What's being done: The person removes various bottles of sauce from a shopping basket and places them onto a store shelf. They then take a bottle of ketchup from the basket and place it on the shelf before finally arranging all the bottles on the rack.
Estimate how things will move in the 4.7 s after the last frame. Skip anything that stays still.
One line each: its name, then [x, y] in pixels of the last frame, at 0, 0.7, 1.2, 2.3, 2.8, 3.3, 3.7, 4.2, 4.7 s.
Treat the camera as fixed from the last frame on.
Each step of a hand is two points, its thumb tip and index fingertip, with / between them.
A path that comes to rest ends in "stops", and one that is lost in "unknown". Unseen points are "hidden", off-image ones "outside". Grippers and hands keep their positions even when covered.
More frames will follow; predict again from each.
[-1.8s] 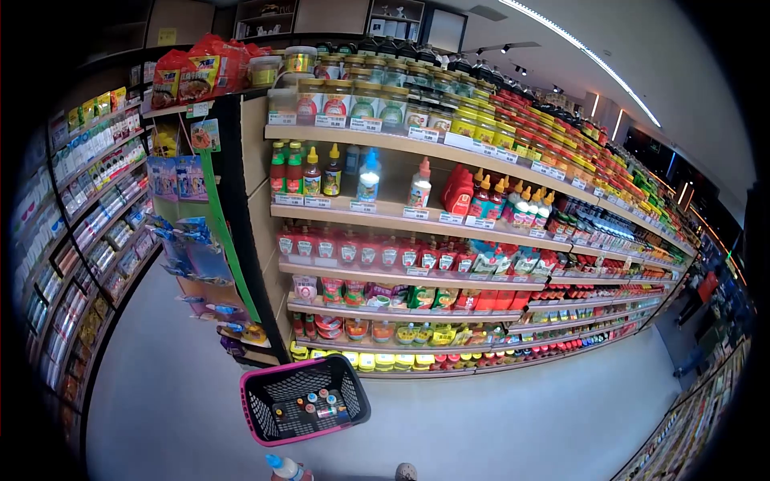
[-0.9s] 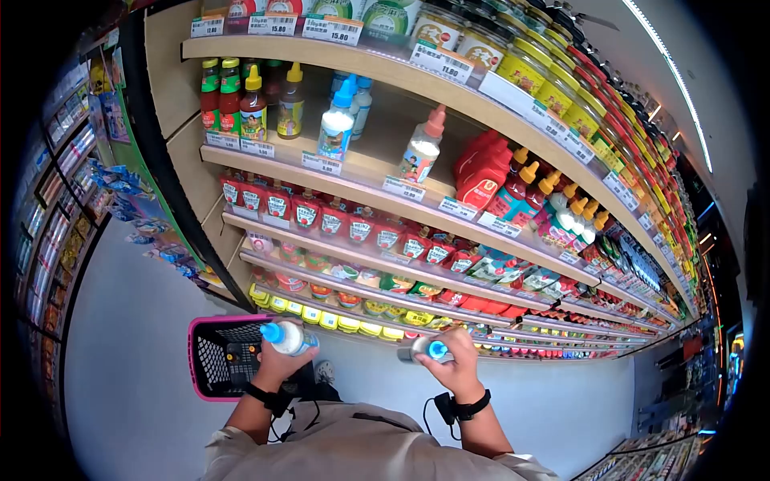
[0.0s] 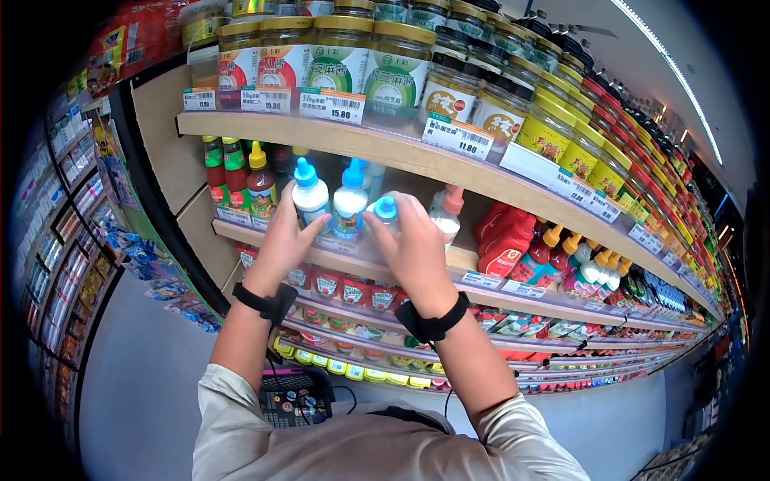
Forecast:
white sauce bottle with blue cap: [381, 225] [383, 207] stops
cream sauce bottle with orange cap: [285, 406] [285, 406] [285, 406] [285, 406] [285, 406] [283, 409] [282, 411] [269, 432] [245, 437]
left hand: [326, 218]/[298, 180] [324, 228]/[300, 186] [379, 428]/[377, 421] outside [197, 446]/[203, 448] [267, 452]/[274, 447] [272, 448]/[276, 446] [273, 431]/[267, 419] [258, 440]/[247, 429]
right hand: [370, 217]/[392, 198] [364, 228]/[399, 196] [448, 432]/[443, 423] outside [277, 451]/[280, 451] [288, 414]/[292, 404] [280, 414]/[282, 408] [266, 403]/[268, 406] [300, 397]/[301, 388]

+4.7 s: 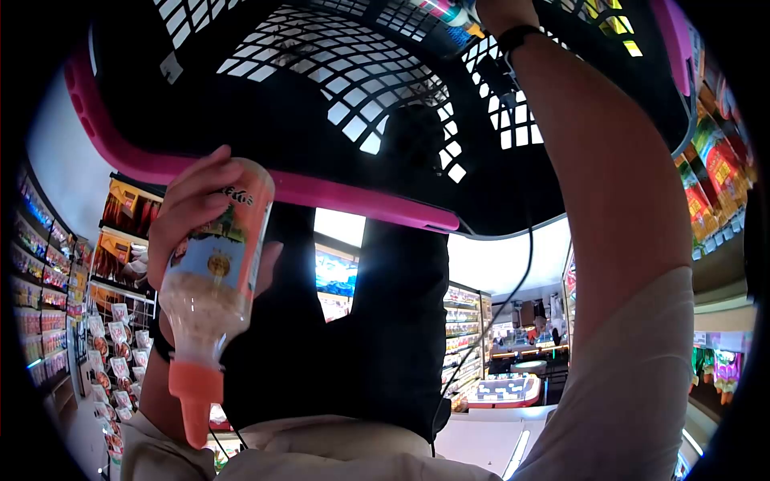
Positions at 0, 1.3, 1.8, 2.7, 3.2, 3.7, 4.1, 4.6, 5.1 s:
cream sauce bottle with orange cap: [213, 274] hidden outside hidden hidden hidden hidden hidden hidden

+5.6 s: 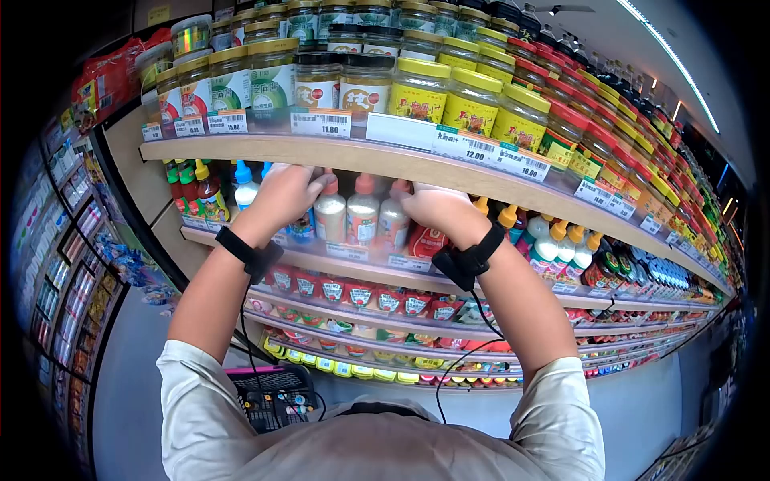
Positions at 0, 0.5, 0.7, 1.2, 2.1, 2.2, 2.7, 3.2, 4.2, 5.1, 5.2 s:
cream sauce bottle with orange cap: [331, 213] [330, 212] [331, 212] [327, 214] [307, 212] [305, 211] [296, 209] [295, 210] [305, 199] stops
cream sauce bottle with orange cap: [393, 219] [395, 221] [392, 221] [393, 224] [392, 226] [392, 226] [397, 236] stops
left hand: [329, 178]/[323, 178] [338, 179]/[323, 168] [337, 180]/[321, 174] [334, 186]/[324, 179] [334, 186]/[325, 175] [333, 187]/[325, 175] [332, 187]/[325, 175] [331, 187]/[324, 177] [372, 235]/[352, 178] [351, 262]/[333, 218] [341, 269]/[327, 230]
right hand: [395, 194]/[402, 186] [390, 201]/[402, 192] [387, 198]/[401, 190] [382, 191]/[397, 183] [355, 185]/[365, 185] [356, 186]/[363, 183] [351, 187]/[365, 181] [362, 191]/[373, 182] [365, 211]/[376, 196] [360, 195]/[373, 183] [359, 200]/[373, 188]

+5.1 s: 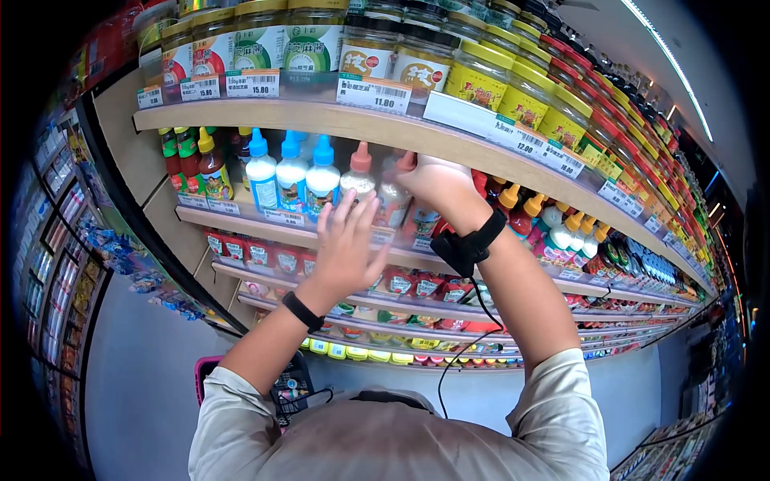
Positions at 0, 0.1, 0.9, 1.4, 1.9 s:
left hand: [382, 245]/[371, 198] [370, 253]/[362, 211] [350, 194]/[356, 166] [373, 195]/[383, 158] [401, 209]/[398, 153]

